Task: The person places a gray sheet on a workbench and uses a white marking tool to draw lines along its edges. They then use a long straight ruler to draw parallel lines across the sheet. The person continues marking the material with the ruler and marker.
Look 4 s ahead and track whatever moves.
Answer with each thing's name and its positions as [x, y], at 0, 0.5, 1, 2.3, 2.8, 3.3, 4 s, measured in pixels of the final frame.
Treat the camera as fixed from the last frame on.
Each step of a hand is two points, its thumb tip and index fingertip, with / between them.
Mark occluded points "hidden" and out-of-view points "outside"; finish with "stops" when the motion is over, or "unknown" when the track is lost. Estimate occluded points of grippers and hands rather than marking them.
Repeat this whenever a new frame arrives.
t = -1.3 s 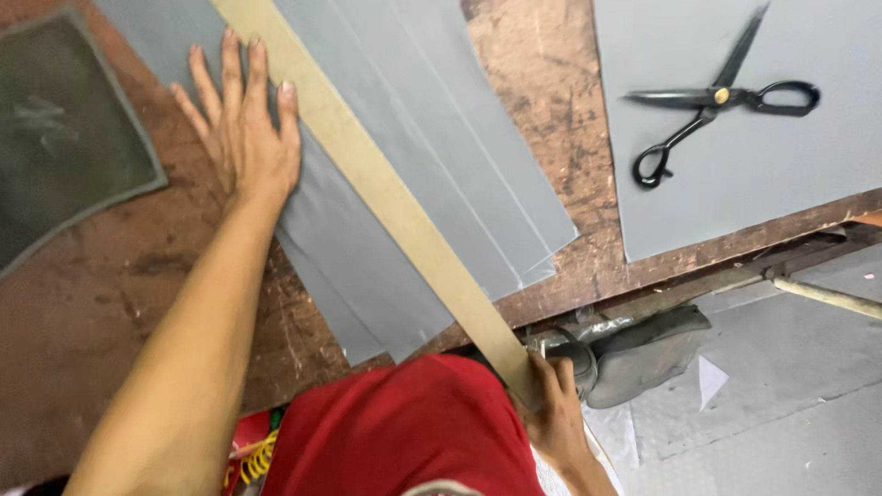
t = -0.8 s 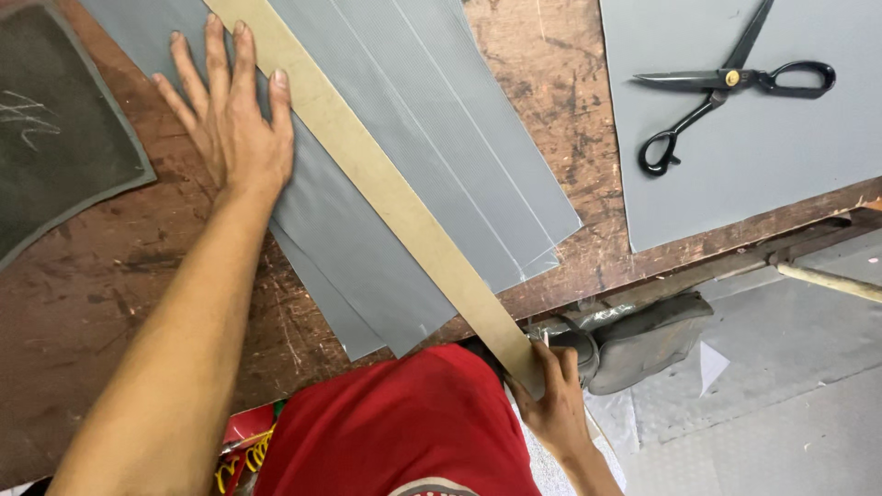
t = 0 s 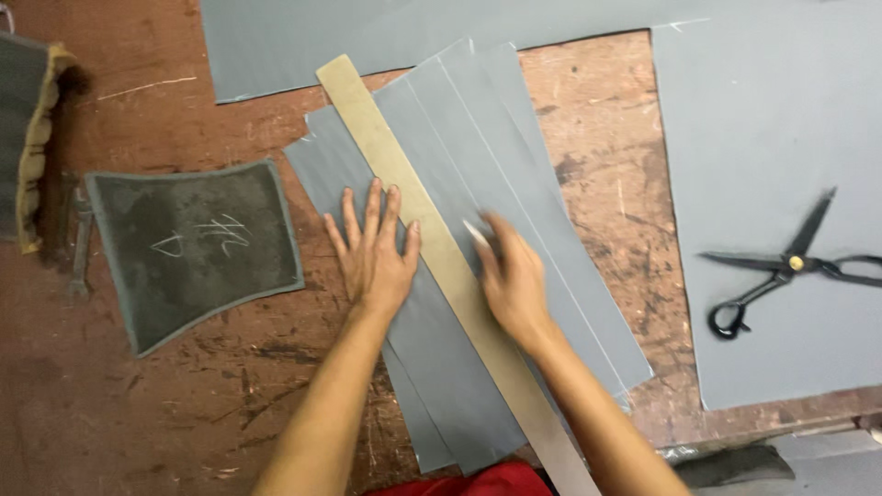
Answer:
long tan straight ruler: [462, 293] [447, 284] [457, 284] [446, 308] stops
white marking pencil: [477, 234] [384, 116] [528, 364] [588, 484] [583, 488] [584, 489] [582, 475]
left hand: [417, 225]/[394, 187] [415, 236]/[396, 198] [417, 219]/[395, 182] [403, 216]/[385, 177] [395, 212]/[373, 179] [390, 215]/[367, 180] [386, 209]/[363, 174]
right hand: [486, 246]/[486, 221] [384, 116]/[384, 108] [539, 374]/[533, 360] outside/[584, 484] [550, 492]/[578, 468] outside/[576, 480] outside/[573, 465]

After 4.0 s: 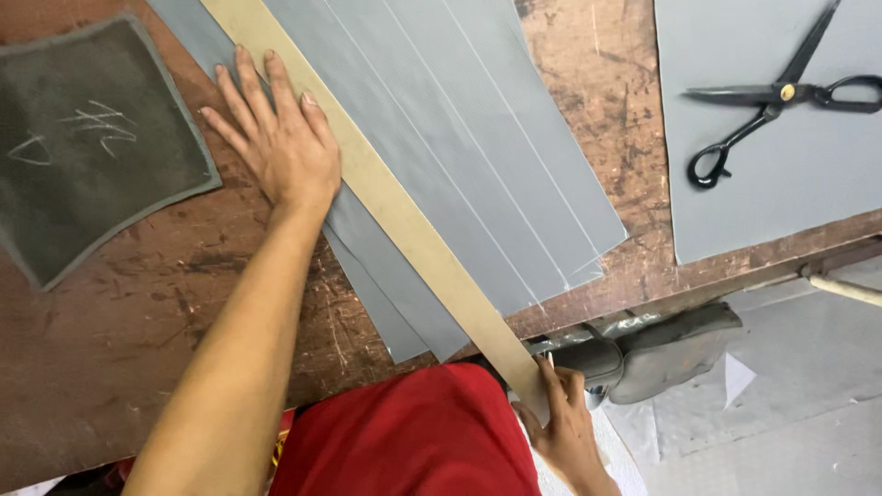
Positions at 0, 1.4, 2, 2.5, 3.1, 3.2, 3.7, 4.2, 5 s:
long tan straight ruler: [394, 214] [369, 186] [360, 175] [400, 195] [382, 208] [373, 201] [347, 186] [369, 199] [359, 222]
white marking pencil: [551, 362] outside [425, 219] [546, 328] [300, 184] [267, 146] [405, 182] [456, 277] [514, 385]
left hand: [303, 99]/[266, 55] [349, 174]/[269, 61] [343, 171]/[262, 52] [345, 134]/[267, 20] outside outside outside outside outside
right hand: [515, 408]/[542, 355] outside [435, 242]/[431, 223] [547, 340]/[549, 328] [312, 193]/[313, 173] [277, 155]/[279, 135] [388, 228]/[389, 189] unknown

